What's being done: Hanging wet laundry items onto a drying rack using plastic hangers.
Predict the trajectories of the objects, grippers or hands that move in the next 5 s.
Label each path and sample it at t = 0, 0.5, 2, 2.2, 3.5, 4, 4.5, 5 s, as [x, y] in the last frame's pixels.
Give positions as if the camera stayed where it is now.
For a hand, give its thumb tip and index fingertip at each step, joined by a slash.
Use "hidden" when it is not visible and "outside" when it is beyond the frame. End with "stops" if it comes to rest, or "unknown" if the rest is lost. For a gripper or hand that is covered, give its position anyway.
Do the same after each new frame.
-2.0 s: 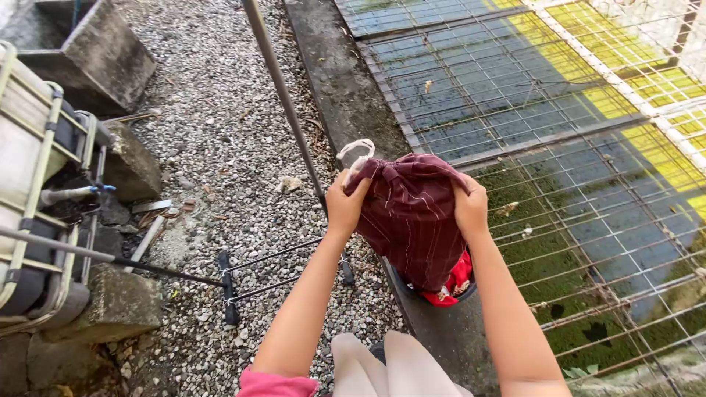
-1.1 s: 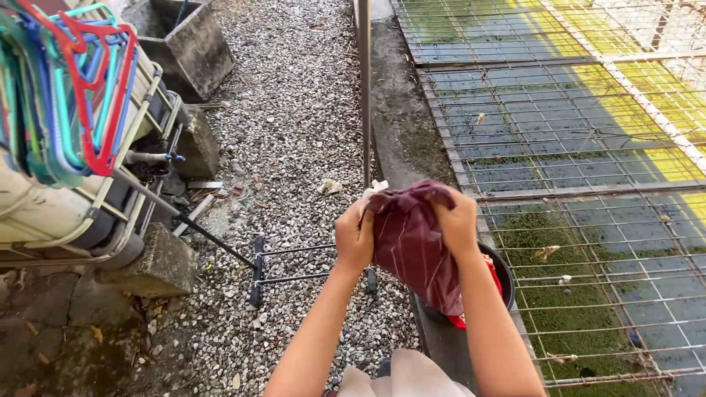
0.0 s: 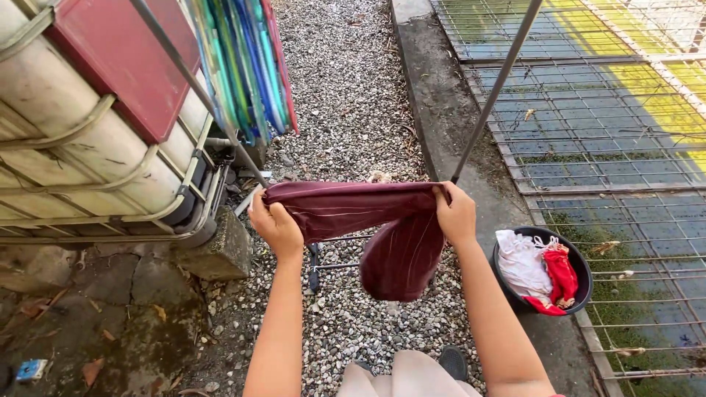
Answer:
maroon striped garment with white ties: [386, 226] [371, 258] [376, 247] [385, 240] [357, 253] [371, 247] stops
left hand: [277, 205]/[274, 189] [357, 282]/[365, 242] [313, 212]/[320, 209] [330, 224]/[324, 211] [326, 220]/[335, 211] [355, 234]/[363, 219] [355, 230]/[368, 213] [347, 224]/[358, 213]
right hand: [436, 190]/[432, 188] [382, 227]/[373, 193] [426, 228]/[419, 224] [416, 224]/[410, 219] [389, 230]/[381, 219] [408, 222]/[389, 214] [406, 234]/[391, 220] [407, 237]/[390, 228]

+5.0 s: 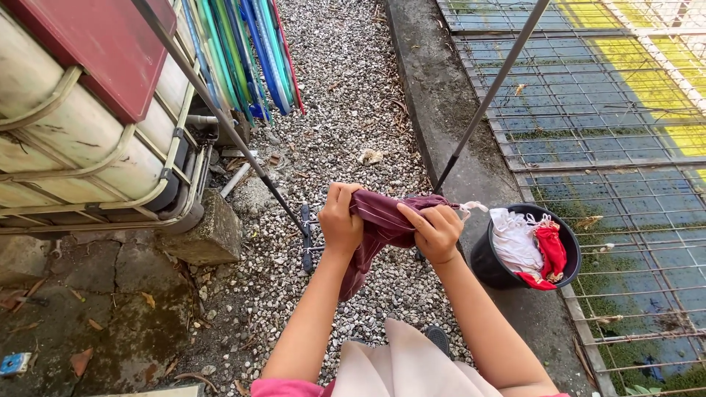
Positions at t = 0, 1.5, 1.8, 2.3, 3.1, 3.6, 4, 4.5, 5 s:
maroon striped garment with white ties: [381, 223] [395, 233] [392, 235] [387, 227] [365, 220] [374, 217] [383, 236] [398, 230] [482, 200]
left hand: [353, 204]/[364, 192] [363, 210]/[374, 199] [351, 212]/[361, 198] [354, 200]/[359, 193] [326, 182]/[332, 185] [335, 155]/[345, 148] [357, 177]/[348, 154] [349, 170]/[356, 154] [409, 181]/[417, 149]
right hand: [418, 216]/[400, 206] [437, 194]/[437, 222] [426, 192]/[431, 203] [432, 204]/[407, 198] [391, 199]/[395, 170] [421, 158]/[418, 151] [425, 164]/[422, 165] [442, 195]/[438, 193] [506, 172]/[503, 171]

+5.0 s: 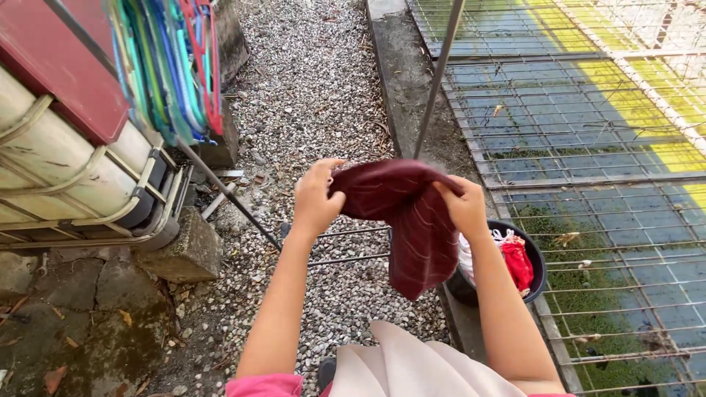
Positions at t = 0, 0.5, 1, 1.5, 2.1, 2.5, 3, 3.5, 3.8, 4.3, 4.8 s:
maroon striped garment with white ties: [410, 212] [464, 257] [445, 252] [428, 261] [453, 238] [452, 232] [443, 246] [441, 228] [448, 248] [438, 229] [450, 243]
left hand: [338, 193]/[344, 163] [432, 203]/[438, 198] [425, 190]/[424, 191] [439, 201]/[437, 203] [379, 188]/[377, 192] [423, 219]/[429, 206] [384, 210]/[389, 200] [433, 226]/[426, 202] [413, 208]/[418, 209] [357, 203]/[372, 198] [432, 198]/[427, 184]
right hand: [437, 186]/[435, 184] [458, 202]/[454, 200] [448, 229]/[443, 223] [442, 209]/[439, 217] [474, 199]/[468, 203] [453, 201]/[449, 203] [475, 200]/[483, 213] [451, 194]/[456, 211] [443, 207]/[449, 214] [475, 204]/[471, 205] [454, 188]/[452, 199]

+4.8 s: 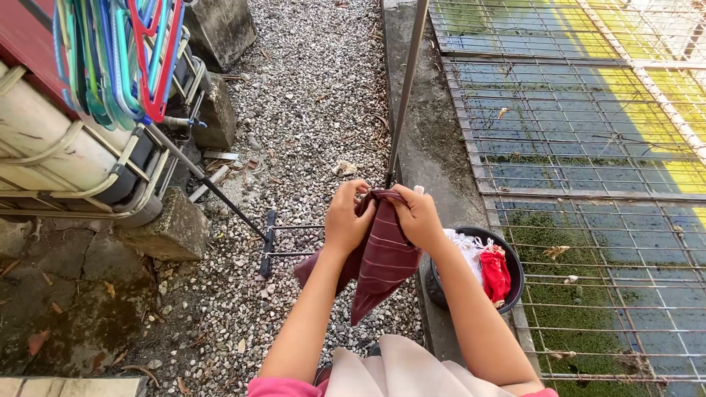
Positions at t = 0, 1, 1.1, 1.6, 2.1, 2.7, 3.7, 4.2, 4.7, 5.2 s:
maroon striped garment with white ties: [381, 251] [390, 249] [388, 246] [378, 255] [399, 243] [411, 233] [387, 233] [410, 224] [385, 252] [401, 249]
left hand: [372, 204]/[368, 189] [378, 197]/[374, 207] [375, 195]/[365, 209] [396, 211]/[387, 209] [375, 203]/[365, 208] [343, 196]/[345, 200] [354, 208]/[360, 210] [340, 213]/[353, 213] [372, 222]/[393, 210] [364, 222]/[374, 222]
right hand: [387, 196]/[385, 207] [417, 216]/[416, 217] [426, 216]/[425, 218] [396, 222]/[391, 211] [428, 199]/[425, 202] [469, 191]/[463, 194] [411, 207]/[412, 212] [465, 194]/[460, 202] [407, 228]/[396, 217] [423, 227]/[404, 214]

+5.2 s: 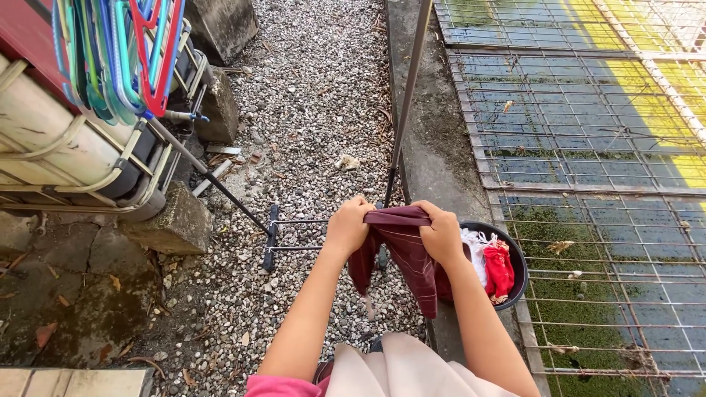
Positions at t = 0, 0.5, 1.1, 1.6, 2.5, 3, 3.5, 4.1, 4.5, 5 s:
maroon striped garment with white ties: [403, 245] [409, 233] [391, 238] [413, 238] [397, 245] [377, 241] [302, 226] [257, 268] [249, 238] [252, 195]
left hand: [365, 218]/[375, 218] [343, 204]/[363, 191] [367, 205]/[374, 198] [339, 203]/[353, 197] [386, 210]/[387, 209] [371, 204]/[376, 204] [247, 181]/[254, 186] [253, 219]/[264, 215] [188, 181]/[203, 185] [193, 185]/[183, 176]
right hand: [425, 222]/[406, 210] [457, 214]/[447, 193] [427, 201]/[417, 208] [473, 193]/[465, 203] [404, 218]/[400, 219] [398, 225]/[407, 239] [382, 240]/[374, 226] [265, 217]/[261, 211] [300, 215]/[298, 208] [330, 218]/[325, 210]

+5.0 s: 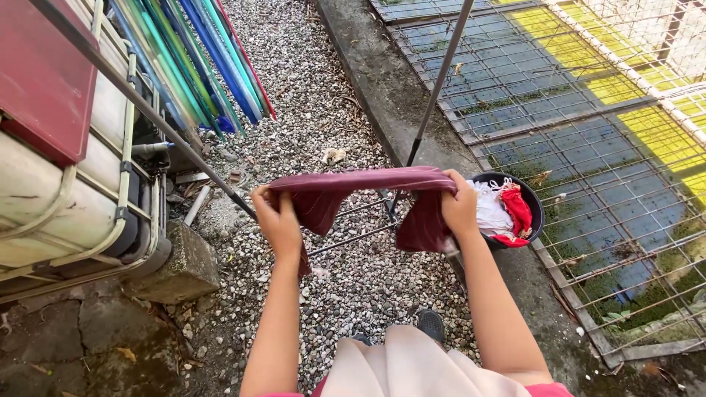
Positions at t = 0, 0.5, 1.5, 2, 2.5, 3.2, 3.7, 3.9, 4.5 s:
maroon striped garment with white ties: [359, 185] [385, 231] [419, 203] [447, 195] [471, 187] [485, 173] [506, 182] [475, 190] [488, 176]
left hand: [291, 193]/[278, 186] [366, 184]/[346, 165] [407, 179]/[410, 165] [412, 168]/[412, 172] [409, 150]/[414, 157] [466, 160]/[449, 153] [479, 152]/[474, 147] [401, 138]/[402, 127] [462, 153]/[468, 161]
right hand: [441, 185]/[433, 179] [378, 193]/[366, 185] [439, 152]/[429, 134] [471, 131]/[464, 136] [520, 110]/[510, 106] [522, 121]/[512, 118] [516, 152]/[525, 112] [500, 159]/[499, 158] [497, 158]/[496, 131]

